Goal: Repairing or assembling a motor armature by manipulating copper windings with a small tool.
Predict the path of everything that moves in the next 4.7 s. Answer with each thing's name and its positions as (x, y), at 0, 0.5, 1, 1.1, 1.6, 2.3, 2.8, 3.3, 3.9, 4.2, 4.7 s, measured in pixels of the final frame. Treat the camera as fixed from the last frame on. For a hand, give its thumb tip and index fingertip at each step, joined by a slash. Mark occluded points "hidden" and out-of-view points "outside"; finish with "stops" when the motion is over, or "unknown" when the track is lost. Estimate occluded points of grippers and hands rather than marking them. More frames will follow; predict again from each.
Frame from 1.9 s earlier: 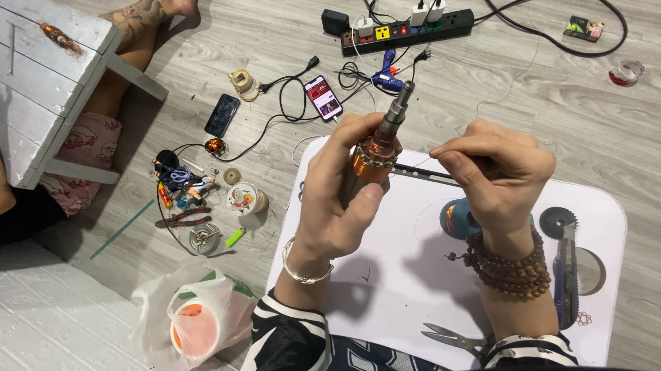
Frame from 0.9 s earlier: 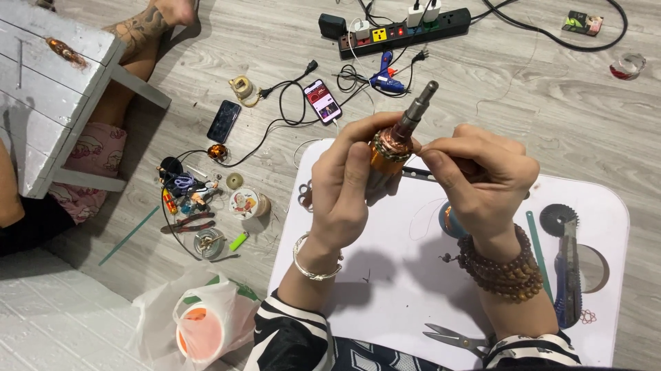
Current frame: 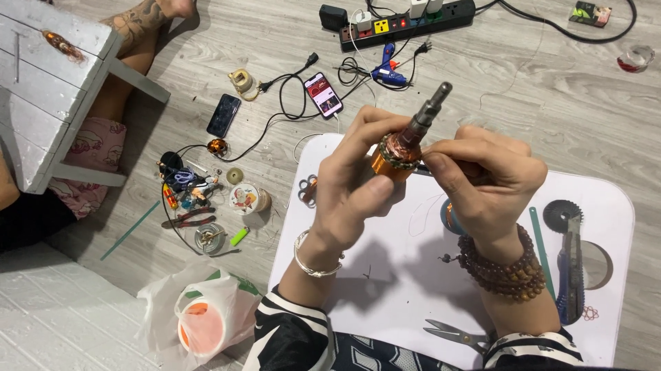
copper-wound motor armature: (398, 154) (400, 150) (407, 140) (404, 138) (402, 145) (416, 141) (405, 145) (404, 145) (407, 139) (407, 140) (397, 142)
left hand: (390, 183)/(411, 120) (397, 178)/(414, 114) (391, 156)/(408, 110) (393, 170)/(403, 107) (395, 171)/(400, 113) (397, 155)/(416, 106) (398, 174)/(414, 115) (394, 170)/(416, 118) (396, 164)/(415, 107) (402, 172)/(416, 113) (396, 172)/(407, 113)
right hand: (427, 159)/(431, 152) (424, 159)/(427, 155) (428, 157)/(430, 151) (429, 159)/(430, 154) (427, 161)/(431, 154) (431, 162)/(437, 152) (425, 164)/(430, 161) (423, 164)/(430, 163) (424, 163)/(429, 163) (425, 163)/(430, 164) (427, 173)/(424, 157)

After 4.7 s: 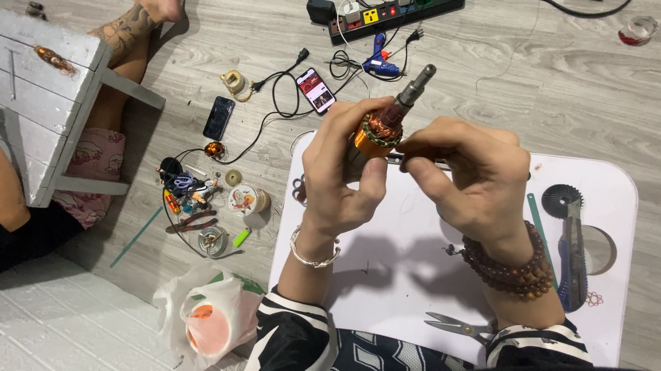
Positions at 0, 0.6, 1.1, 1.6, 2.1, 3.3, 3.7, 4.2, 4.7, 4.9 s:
copper-wound motor armature: (378, 136) (392, 145) (384, 153) (380, 152) (379, 144) (387, 135) (386, 137) (384, 138) (388, 136) (390, 134)
left hand: (381, 167)/(385, 104) (383, 167)/(399, 102) (376, 183)/(395, 123) (368, 177)/(391, 121) (375, 160)/(389, 115) (379, 159)/(393, 97) (376, 162)/(397, 104) (376, 166)/(393, 112) (381, 157)/(399, 100) (382, 155)/(395, 96)
right hand: (413, 166)/(409, 149) (405, 176)/(411, 168) (399, 179)/(404, 171) (399, 177)/(402, 169) (396, 168)/(399, 162) (398, 163)/(405, 157) (398, 162)/(403, 158) (398, 165)/(403, 158) (401, 163)/(406, 156) (405, 159)/(408, 154)

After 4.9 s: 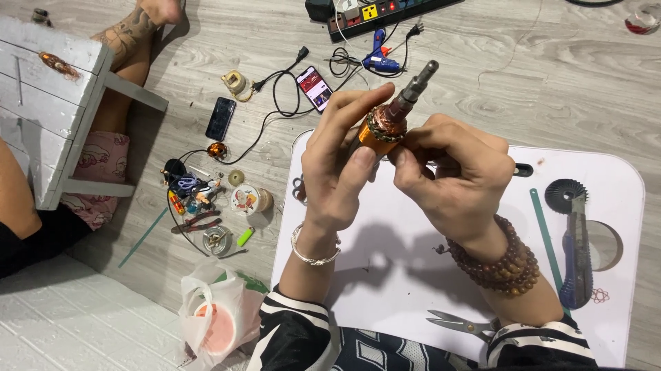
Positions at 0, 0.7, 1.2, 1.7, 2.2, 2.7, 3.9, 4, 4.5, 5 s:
copper-wound motor armature: (382, 131) (383, 135) (385, 131) (385, 129) (385, 131) (384, 133) (373, 143) (372, 144) (372, 145) (381, 134)
left hand: (374, 153)/(387, 91) (381, 160)/(394, 101) (374, 143)/(392, 95) (368, 140)/(387, 100) (386, 162)/(389, 101) (381, 165)/(387, 104) (364, 170)/(389, 120) (364, 171)/(387, 119) (378, 176)/(386, 124) (378, 159)/(392, 111)
right hand: (399, 155)/(402, 150) (399, 158)/(400, 151) (399, 159)/(404, 151) (397, 156)/(401, 148) (401, 160)/(409, 148) (403, 163)/(414, 151) (395, 166)/(403, 149) (394, 165)/(400, 150) (394, 168)/(400, 150) (402, 157)/(407, 141)

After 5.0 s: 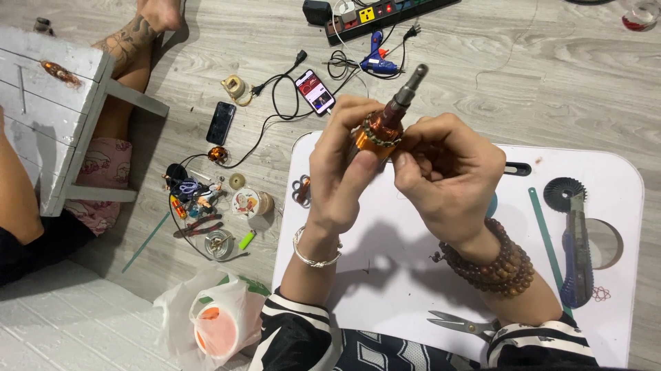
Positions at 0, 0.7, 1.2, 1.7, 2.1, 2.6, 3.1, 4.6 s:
copper-wound motor armature: (378, 136) (378, 136) (378, 137) (383, 135) (383, 134) (379, 136) (374, 143) (368, 147)
left hand: (375, 161)/(388, 114) (372, 161)/(384, 107) (373, 164)/(387, 109) (379, 147)/(390, 104) (370, 144)/(386, 103) (347, 136)/(385, 105) (362, 167)/(385, 115) (379, 176)/(380, 117)
right hand: (400, 159)/(404, 143) (395, 157)/(406, 145) (397, 160)/(406, 145) (400, 156)/(411, 144) (401, 158)/(410, 145) (398, 161)/(407, 147) (397, 167)/(401, 149) (388, 171)/(395, 156)

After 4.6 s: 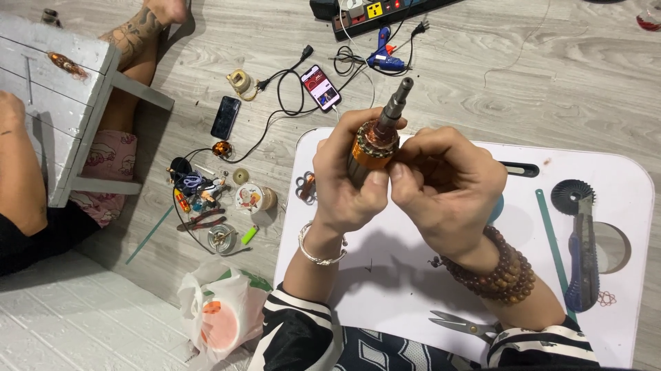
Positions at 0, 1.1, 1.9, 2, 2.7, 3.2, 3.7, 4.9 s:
copper-wound motor armature: (374, 146) (385, 134) (380, 145) (379, 143) (382, 138) (381, 138) (380, 139) (376, 142)
left hand: (385, 176)/(387, 116) (389, 154)/(392, 105) (354, 145)/(393, 118) (367, 165)/(392, 117) (377, 167)/(391, 107) (383, 172)/(388, 109) (379, 173)/(382, 110) (377, 165)/(380, 108)
right hand: (394, 171)/(402, 156) (404, 162)/(411, 148) (398, 170)/(409, 148) (399, 171)/(408, 150) (396, 165)/(406, 148) (396, 167)/(407, 149) (399, 165)/(407, 152) (401, 162)/(408, 151)

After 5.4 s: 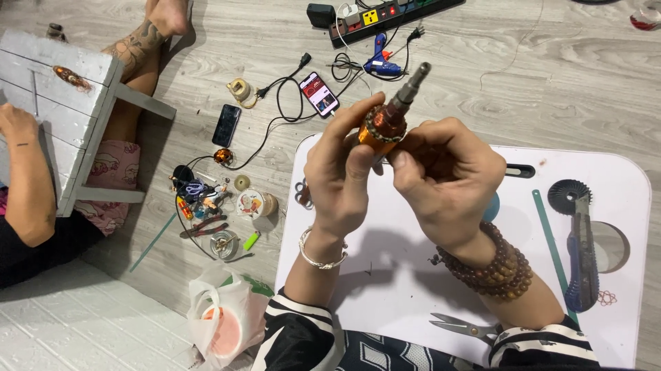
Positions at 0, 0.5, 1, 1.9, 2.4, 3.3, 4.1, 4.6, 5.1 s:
left hand: (369, 145)/(377, 101) (369, 165)/(377, 108) (374, 154)/(389, 104) (380, 162)/(386, 110) (371, 166)/(382, 107) (370, 160)/(382, 103) (378, 167)/(380, 108) (374, 145)/(377, 101) (359, 166)/(378, 107)

